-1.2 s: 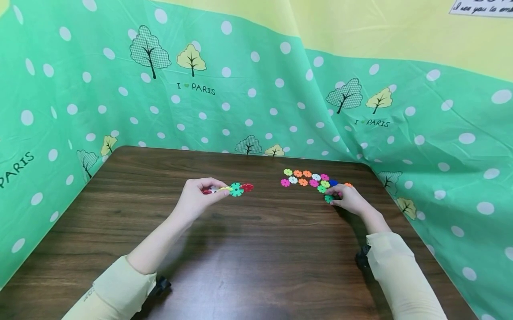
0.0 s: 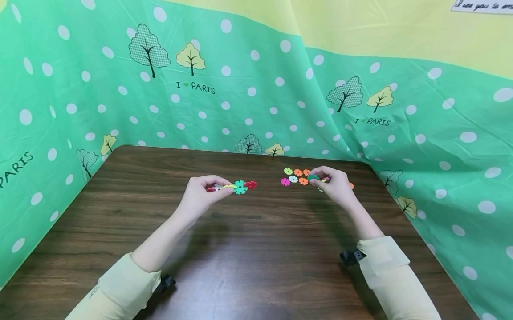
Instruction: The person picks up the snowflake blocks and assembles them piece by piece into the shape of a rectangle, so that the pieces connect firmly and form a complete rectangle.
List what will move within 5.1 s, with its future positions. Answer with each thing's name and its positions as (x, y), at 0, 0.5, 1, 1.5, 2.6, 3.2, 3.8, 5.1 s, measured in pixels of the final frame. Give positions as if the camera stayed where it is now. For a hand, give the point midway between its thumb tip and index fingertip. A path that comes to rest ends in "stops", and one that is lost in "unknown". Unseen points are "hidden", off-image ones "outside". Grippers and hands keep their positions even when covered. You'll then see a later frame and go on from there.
green snowflake block: (313, 179) (300, 172) (284, 178) (272, 183) (267, 189) (266, 189) (263, 190) (259, 190)
left hand: (239, 189) (241, 188) (243, 189) (245, 190) (249, 194) (247, 194) (242, 194) (238, 194)
right hand: (319, 178) (307, 168) (291, 174) (280, 179) (274, 185) (275, 183) (307, 173) (343, 190)

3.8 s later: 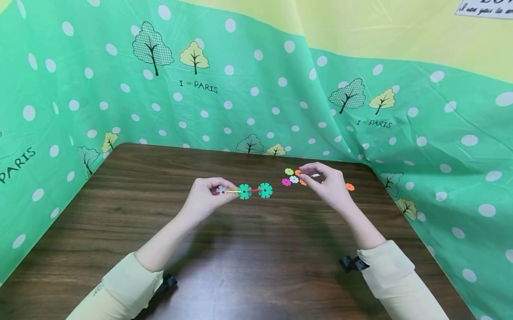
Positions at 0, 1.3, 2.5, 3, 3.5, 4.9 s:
green snowflake block: (265, 190) (261, 190) (259, 186) (259, 180) (258, 177) (262, 177)
pink snowflake block: (344, 194) (344, 194) (346, 195) (340, 182) (330, 169) (285, 167)
right hand: (309, 174) (344, 191) (352, 196) (347, 182) (336, 167) (290, 166)

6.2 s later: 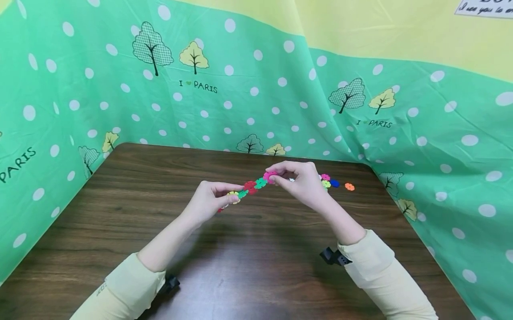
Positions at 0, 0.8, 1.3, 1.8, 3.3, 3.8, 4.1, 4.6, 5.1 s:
multicolored snowflake block chain: (241, 194) (243, 196) (242, 199) (240, 201) (239, 201) (242, 206) (243, 208) (241, 205) (240, 204)
green snowflake block: (261, 183) (261, 183) (259, 184) (257, 188) (256, 186) (254, 187) (250, 187) (244, 184) (242, 184)
pink snowflake block: (270, 177) (271, 177) (269, 177) (266, 182) (262, 179) (258, 179) (254, 178) (245, 174) (243, 173)
left hand: (249, 194) (251, 196) (257, 196) (258, 195) (257, 195) (257, 187) (256, 185) (250, 179) (249, 178)
right hand: (276, 177) (276, 177) (275, 177) (273, 181) (268, 178) (266, 174) (272, 171) (284, 169) (290, 171)

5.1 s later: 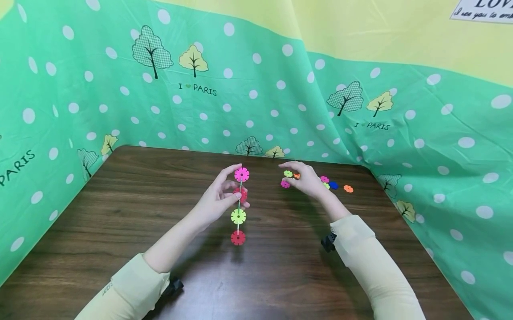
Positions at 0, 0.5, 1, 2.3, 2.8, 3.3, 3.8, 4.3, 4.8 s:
multicolored snowflake block chain: (240, 206) (238, 206) (237, 205) (233, 196) (234, 196) (235, 196) (238, 196) (240, 198) (242, 200)
green snowflake block: (241, 186) (240, 186) (238, 186) (233, 178) (235, 177) (236, 176) (239, 177) (242, 179) (244, 179)
pink snowflake block: (242, 175) (240, 175) (239, 174) (233, 167) (235, 167) (236, 165) (239, 166) (241, 168) (244, 168)
pink snowflake block: (285, 184) (285, 184) (285, 184) (285, 184) (285, 177) (284, 167) (274, 165) (266, 166) (258, 169)
left hand: (249, 180) (247, 180) (246, 180) (241, 173) (242, 171) (244, 170) (246, 171) (250, 173) (252, 173)
right hand: (289, 173) (292, 181) (293, 184) (292, 185) (292, 176) (291, 168) (281, 166) (270, 168) (265, 169)

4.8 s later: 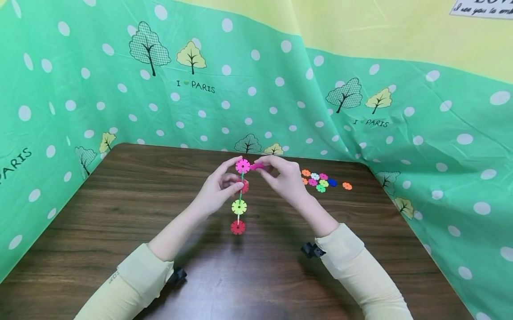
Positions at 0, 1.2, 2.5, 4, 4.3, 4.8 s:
green snowflake block: (243, 177) (243, 182) (236, 179) (232, 179) stops
pink snowflake block: (243, 166) (244, 171) (236, 169) (232, 169) stops
pink snowflake block: (256, 166) (255, 171) (247, 170) (244, 170) stops
left hand: (251, 171) (252, 175) (246, 174) (243, 174) stops
right hand: (263, 167) (261, 174) (276, 170) (298, 180) stops

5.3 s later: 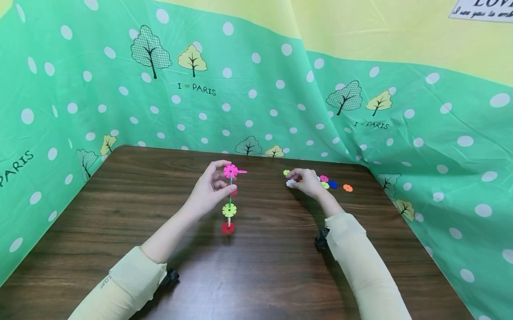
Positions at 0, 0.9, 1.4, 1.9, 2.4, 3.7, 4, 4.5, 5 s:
multicolored snowflake block chain: (230, 200) (230, 200) (232, 200) (233, 199) (234, 201) (238, 209) stops
green snowflake block: (231, 180) (230, 180) (232, 182) (233, 181) (233, 183) (237, 194) stops
pink snowflake block: (230, 171) (229, 171) (231, 172) (232, 171) (233, 172) (235, 181) stops
pink snowflake block: (241, 172) (241, 172) (242, 173) (243, 172) (245, 174) (246, 184) (246, 187) stops
white snowflake block: (291, 183) (286, 168) (283, 163) (275, 165) (262, 172) (256, 182) (255, 186) stops
left hand: (241, 176) (242, 175) (244, 176) (244, 176) (245, 178) (252, 185) (252, 188) stops
right hand: (296, 181) (293, 168) (290, 161) (283, 163) (271, 171) (264, 181) (264, 185) stops

